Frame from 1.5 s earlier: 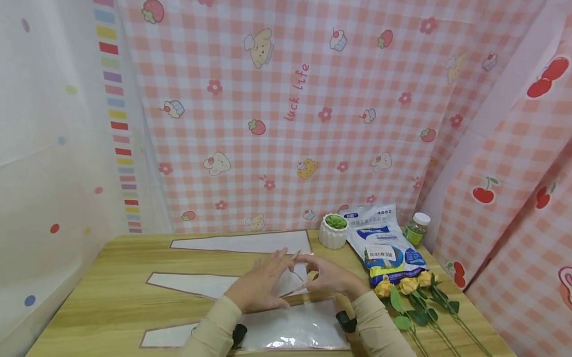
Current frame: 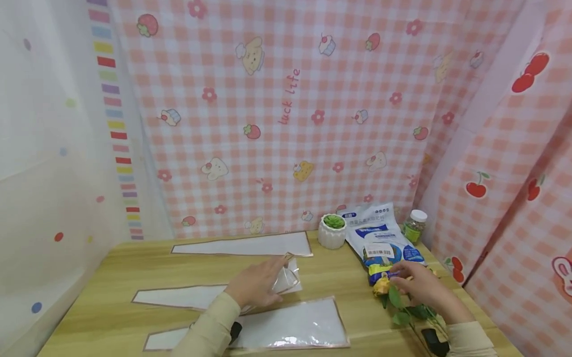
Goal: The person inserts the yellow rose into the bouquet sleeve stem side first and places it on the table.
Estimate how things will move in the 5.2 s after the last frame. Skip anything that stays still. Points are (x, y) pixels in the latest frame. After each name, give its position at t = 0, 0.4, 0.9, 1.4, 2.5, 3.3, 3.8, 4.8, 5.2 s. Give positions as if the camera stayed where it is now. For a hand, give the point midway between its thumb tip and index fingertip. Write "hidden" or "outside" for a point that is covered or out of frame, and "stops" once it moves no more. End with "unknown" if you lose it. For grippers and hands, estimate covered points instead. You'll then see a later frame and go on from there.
clear tapered bouquet sleeve: (214, 295) (211, 296) (210, 298) (210, 298) (213, 298) (214, 298) (214, 298) (214, 301) (207, 305)
yellow rose with leafy stem: (399, 312) (399, 312) (401, 312) (403, 301) (385, 233) (352, 242) (331, 254) (316, 266) (314, 264)
right hand: (381, 271) (400, 306) (398, 317) (396, 303) (368, 229) (341, 236) (321, 249) (309, 261) (318, 269)

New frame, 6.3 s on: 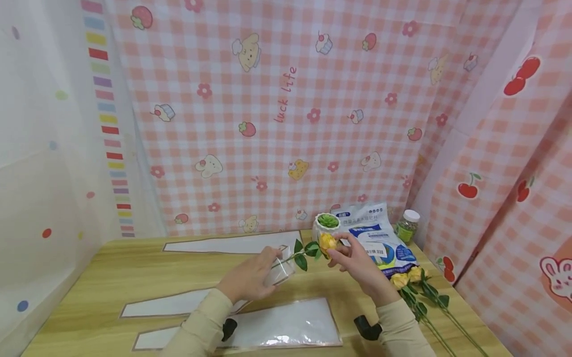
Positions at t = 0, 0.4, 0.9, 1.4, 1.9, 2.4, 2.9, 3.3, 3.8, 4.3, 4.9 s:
clear tapered bouquet sleeve: (200, 298) (202, 297) (207, 297) (212, 288) (217, 282) (221, 280) (224, 274) (231, 274) (240, 272) (237, 272) (240, 278)
yellow rose with leafy stem: (299, 254) (291, 258) (284, 269) (280, 271) (280, 270) (258, 276) (256, 273) (256, 273) (256, 269) (259, 269) (262, 275)
left hand: (279, 267) (282, 267) (286, 266) (289, 266) (290, 263) (292, 263) (292, 266) (265, 266) (246, 265) (234, 264) (226, 273)
right hand: (327, 240) (320, 244) (309, 253) (306, 251) (302, 255) (292, 260) (287, 265) (296, 258) (301, 257) (303, 259) (307, 263)

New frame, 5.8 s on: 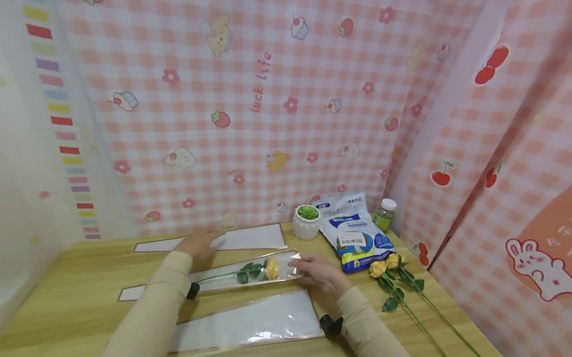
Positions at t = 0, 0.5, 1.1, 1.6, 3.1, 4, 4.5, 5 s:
clear tapered bouquet sleeve: (221, 278) (218, 278) (217, 278) (215, 270) (218, 240) (213, 242) stops
clear tapered bouquet sleeve: (223, 240) (219, 246) (209, 231) (189, 228) (214, 288) (219, 287) (218, 286) (220, 280)
yellow rose with leafy stem: (243, 273) (242, 272) (243, 272) (240, 260) (234, 237) stops
left hand: (223, 237) (218, 251) (210, 235) (198, 236) (210, 292) (214, 292) (214, 292) (222, 285)
right hand: (289, 261) (289, 262) (288, 260) (283, 242) (280, 226) (284, 274) (284, 256) (278, 258)

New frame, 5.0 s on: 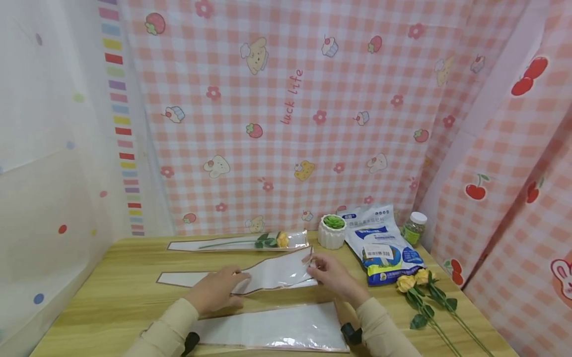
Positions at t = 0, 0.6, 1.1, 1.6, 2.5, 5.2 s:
clear tapered bouquet sleeve: (249, 278) (230, 283) (225, 291) (222, 291) (221, 295) (209, 300)
left hand: (250, 285) (286, 271) (287, 271) (288, 276) (294, 287) (290, 280)
right hand: (303, 263) (296, 266) (299, 263) (298, 272) (297, 276) unknown

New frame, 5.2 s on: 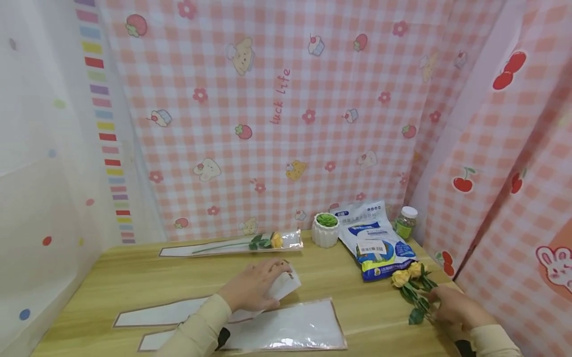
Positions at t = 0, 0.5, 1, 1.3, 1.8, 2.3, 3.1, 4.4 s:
yellow rose with leafy stem: (422, 307) (417, 289) (412, 269) (409, 257) (389, 236) (371, 227) (338, 241) (318, 255)
left hand: (285, 280) (285, 280) (284, 280) (285, 278) (289, 279) (288, 280) (291, 275) (292, 269)

